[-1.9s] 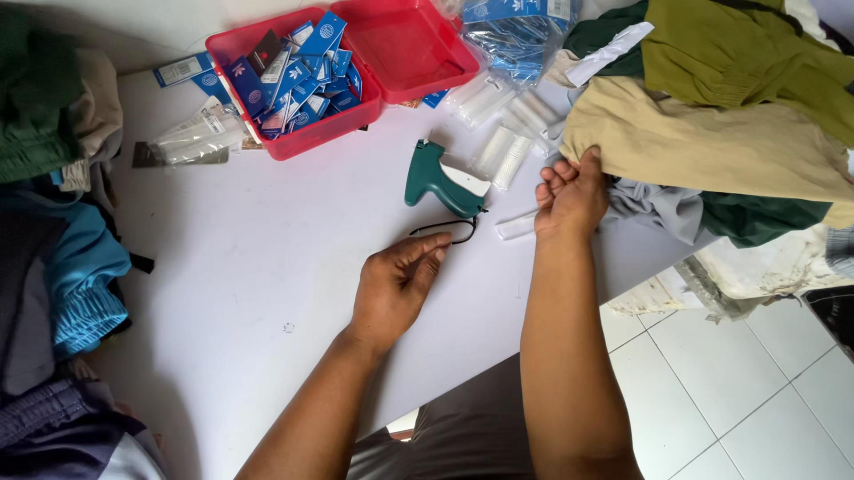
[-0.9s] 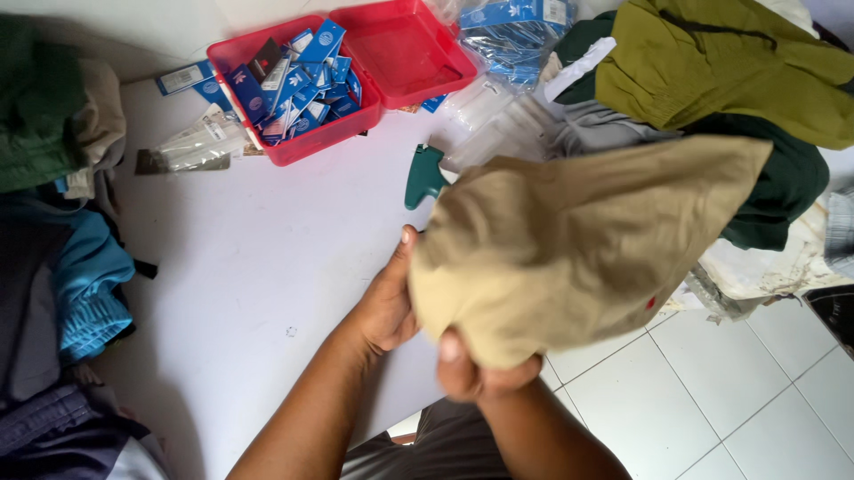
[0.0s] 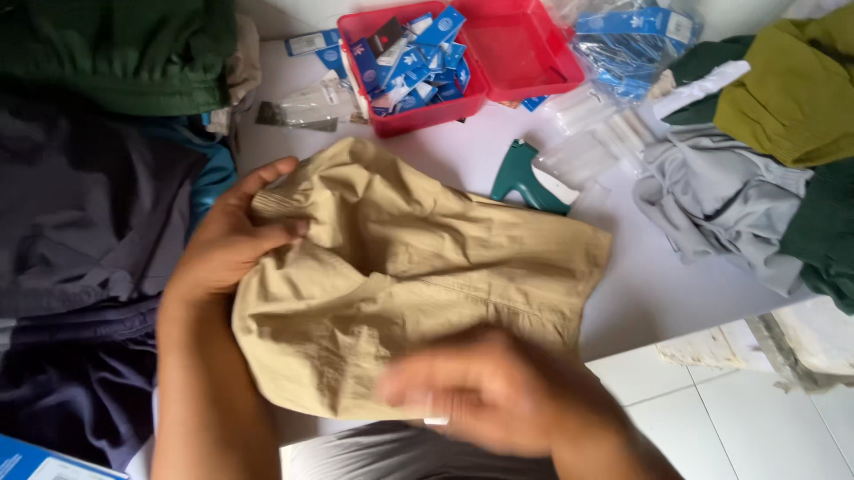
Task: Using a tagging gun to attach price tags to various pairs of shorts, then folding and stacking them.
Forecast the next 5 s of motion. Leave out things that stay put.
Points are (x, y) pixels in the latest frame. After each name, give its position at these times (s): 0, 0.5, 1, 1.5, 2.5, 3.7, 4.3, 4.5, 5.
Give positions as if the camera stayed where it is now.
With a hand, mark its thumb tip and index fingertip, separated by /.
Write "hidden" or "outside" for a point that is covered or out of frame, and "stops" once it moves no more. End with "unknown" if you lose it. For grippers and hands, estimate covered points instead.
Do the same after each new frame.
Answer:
khaki shorts: (414, 280) (428, 261) (439, 235) (448, 230) (438, 228) (438, 231) (431, 229) (428, 228) (425, 245)
left hand: (307, 229)/(300, 165) (319, 188)/(263, 118) (337, 178)/(351, 205) (357, 207)/(358, 184) (336, 217)/(360, 195) (354, 211)/(354, 200) (363, 208)/(343, 207) (335, 190)/(317, 188) (326, 217)/(326, 215)
right hand: (407, 407)/(387, 396) (360, 258)/(367, 249) (350, 197)/(345, 189) (368, 213)/(370, 191) (389, 174)/(397, 163) (382, 188)/(385, 180) (370, 200)/(372, 200) (386, 172)/(396, 164) (409, 191)/(432, 194)

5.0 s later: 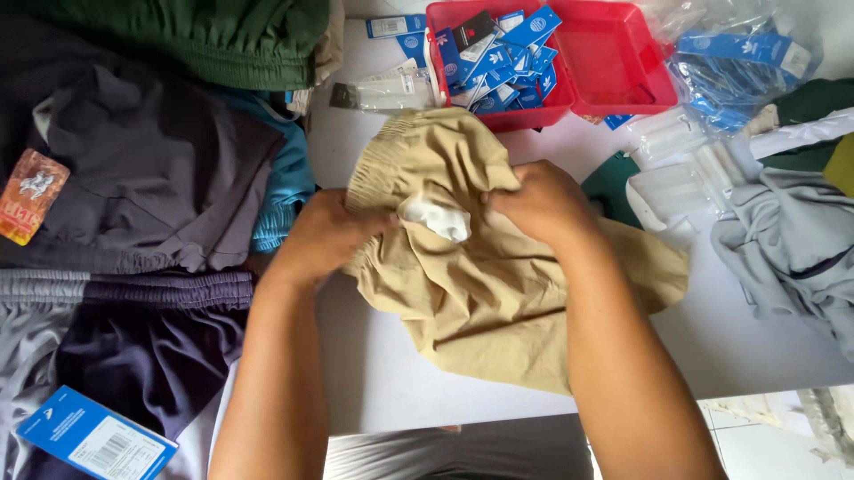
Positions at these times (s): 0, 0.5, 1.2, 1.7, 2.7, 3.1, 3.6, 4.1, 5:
khaki shorts: (494, 260) (454, 234) (475, 220) (491, 88) (456, 251) (468, 245) (462, 244) (464, 242) (472, 244)
left hand: (400, 218)/(398, 214) (262, 143)/(387, 132) (336, 156)/(355, 160) (296, 24)/outside (367, 224)/(318, 182) (382, 231)/(368, 181) (456, 236)/(440, 184) (456, 237)/(438, 183) (470, 253)/(422, 214)
right hand: (484, 201)/(505, 206) (554, 105)/(539, 120) (587, 142)/(584, 110) (734, 46)/outside (547, 223)/(582, 205) (565, 230)/(588, 200) (456, 224)/(477, 174) (475, 230)/(498, 179) (488, 234)/(507, 192)

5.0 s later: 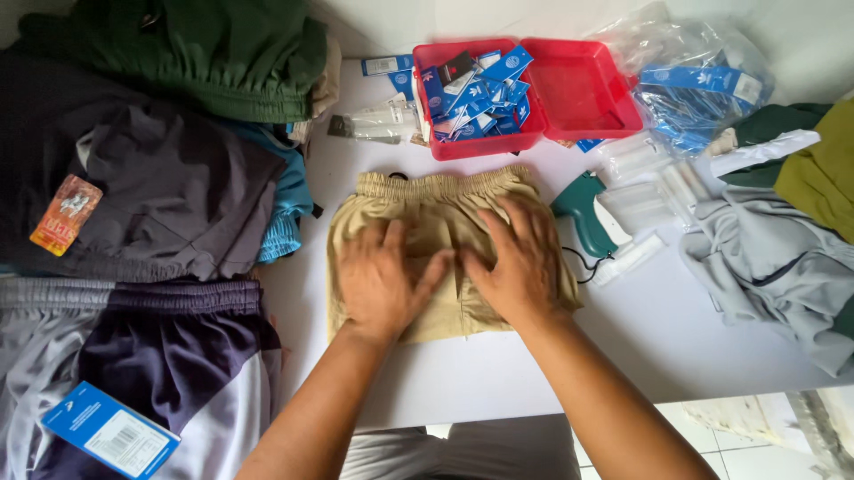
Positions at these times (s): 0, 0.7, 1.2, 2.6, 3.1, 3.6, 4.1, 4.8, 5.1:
left hand: (449, 262)/(407, 228) (443, 258)/(416, 234) (418, 259)/(418, 251) (423, 248)/(428, 252) (421, 247)/(425, 254) (446, 256)/(430, 250) (435, 263)/(431, 253) (432, 246)/(434, 246) (430, 250)/(432, 250)
right hand: (465, 245)/(480, 207) (449, 257)/(440, 246) (439, 260)/(441, 254) (455, 255)/(452, 253) (443, 244)/(432, 232) (442, 246)/(443, 241) (447, 237)/(444, 240) (445, 238)/(445, 244) (453, 224)/(449, 228)

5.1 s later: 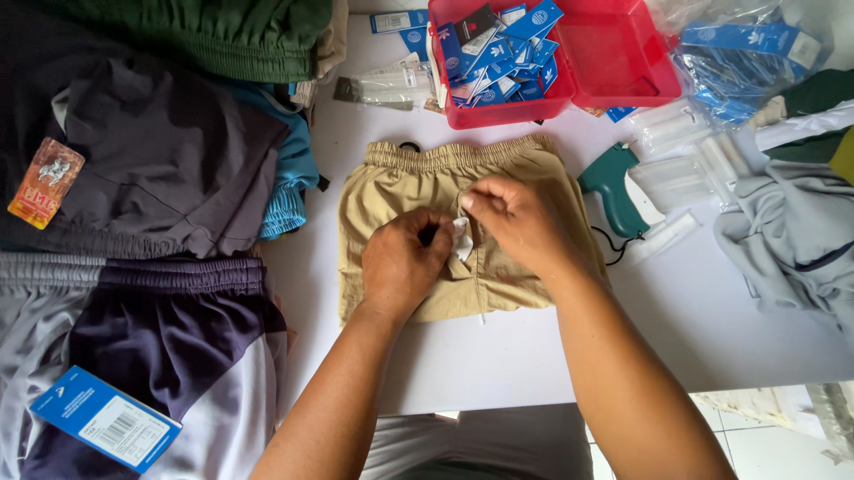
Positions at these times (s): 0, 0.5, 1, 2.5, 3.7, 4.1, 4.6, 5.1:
orange hang tag: (594, 112) (594, 112) hidden (551, 138) (508, 184) (476, 211) (470, 205) (468, 219)
left hand: (447, 227)/(448, 227) (448, 228)/(446, 226) (455, 231)/(451, 230) (445, 223)/(449, 221) (446, 216)/(448, 221) (440, 213)/(446, 223) (441, 221)/(451, 208) (455, 235)/(453, 220)
right hand: (473, 198)/(469, 203) (481, 87)/(481, 86) (563, 113)/(560, 105) (540, 154)/(567, 118) (499, 183)/(499, 174) (476, 213)/(479, 201) (462, 209)/(475, 201) (459, 226)/(440, 198)

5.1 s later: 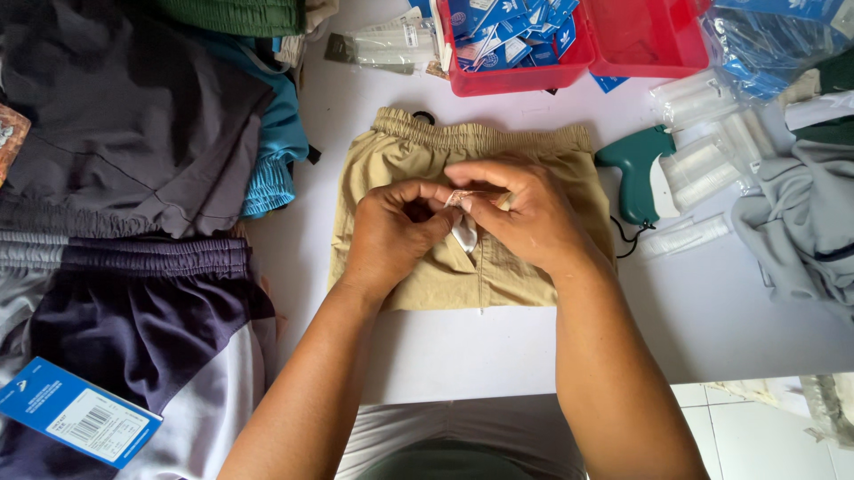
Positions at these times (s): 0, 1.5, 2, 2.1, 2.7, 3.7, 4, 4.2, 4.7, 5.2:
left hand: (458, 216)/(456, 199) (461, 206)/(455, 193) (445, 196)/(450, 194) (462, 217)/(456, 195) (447, 205)/(455, 195) (459, 205)/(459, 193) (456, 206)/(457, 194) stops
right hand: (464, 207)/(444, 175) (460, 197)/(469, 194) (465, 202)/(472, 193) (469, 198)/(477, 190) (468, 202)/(473, 187) (499, 168)/(509, 153) (598, 155)/(612, 142) (631, 167)/(669, 140) (648, 167)/(690, 137) (537, 205)/(547, 163)

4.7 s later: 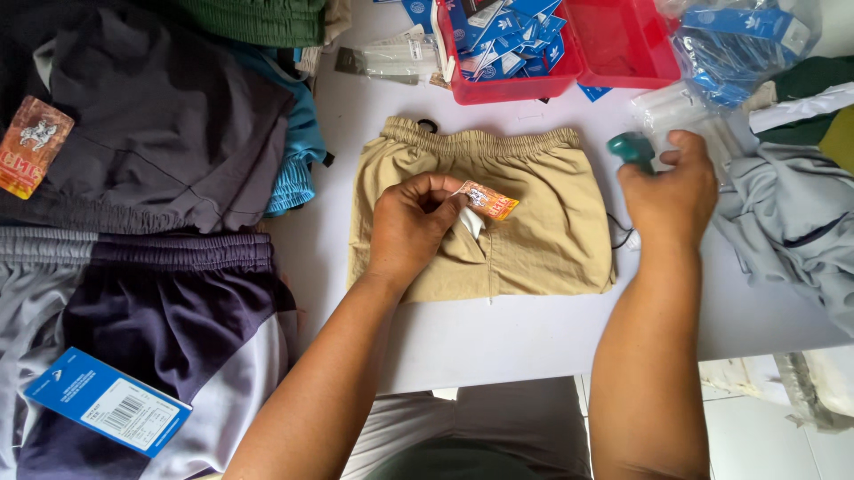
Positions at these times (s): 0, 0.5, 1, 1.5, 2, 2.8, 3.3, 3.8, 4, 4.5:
green tagging gun: (635, 153) (567, 190) (531, 206) (506, 221) (502, 227) (501, 222) (496, 224) stops
orange hang tag: (487, 201) (483, 199) (472, 193) (468, 185) (475, 188) stops
left hand: (465, 199)/(466, 192) (460, 200)/(459, 188) (457, 195)/(458, 182) (463, 195)/(461, 181) (463, 195)/(463, 184) (452, 206)/(452, 175) (460, 198)/(461, 191) (468, 196)/(472, 185) (462, 198)/(468, 188) (457, 196)/(463, 190)
right hand: (634, 166)/(670, 139) (544, 197)/(551, 159) (519, 226)/(510, 199) (513, 231)/(497, 188) (501, 224)/(492, 199) (501, 224)/(495, 188) stops

